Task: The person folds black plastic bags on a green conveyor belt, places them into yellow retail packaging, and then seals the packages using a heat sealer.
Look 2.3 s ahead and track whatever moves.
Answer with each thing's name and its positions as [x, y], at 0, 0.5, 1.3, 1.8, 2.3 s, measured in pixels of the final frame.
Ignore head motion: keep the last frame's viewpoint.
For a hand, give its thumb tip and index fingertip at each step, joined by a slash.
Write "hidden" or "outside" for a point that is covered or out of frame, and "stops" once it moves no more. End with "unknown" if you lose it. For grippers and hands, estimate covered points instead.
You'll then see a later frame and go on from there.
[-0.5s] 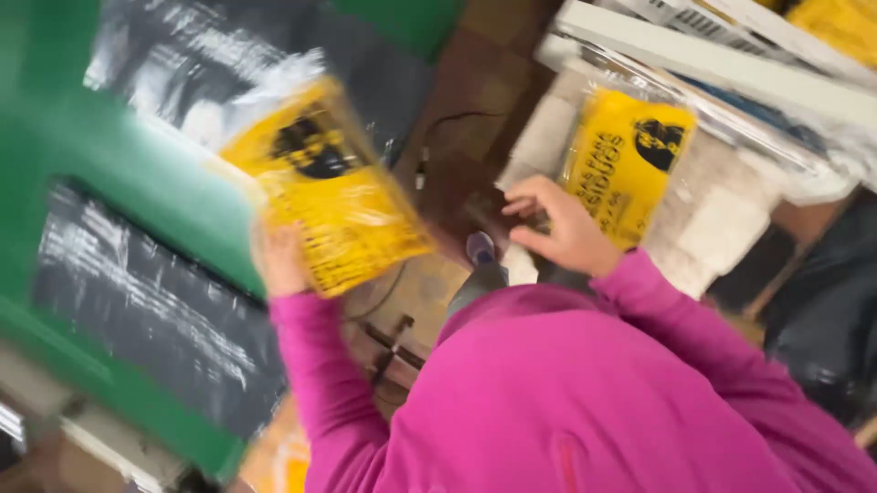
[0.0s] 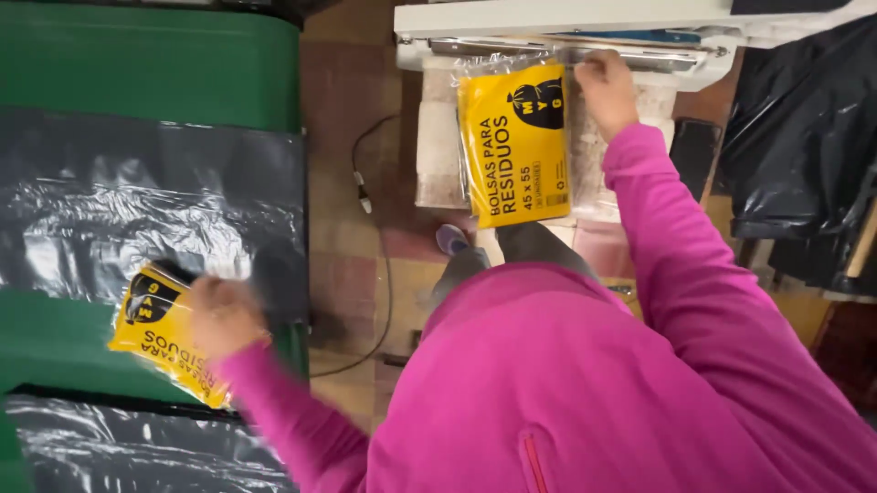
yellow garbage bag package: [171, 336] [267, 267] stops
yellow garbage bag package: [514, 141] [527, 147] [562, 96] [554, 95] [546, 101]
left hand: [248, 283]/[236, 275] [474, 74]/[467, 71] [490, 26]/[475, 39] [573, 102]/[551, 49] [568, 108]/[551, 51]
right hand: [580, 68]/[587, 57] [584, 81]/[586, 82] [527, 92]/[547, 36] [599, 57]/[603, 35] unknown

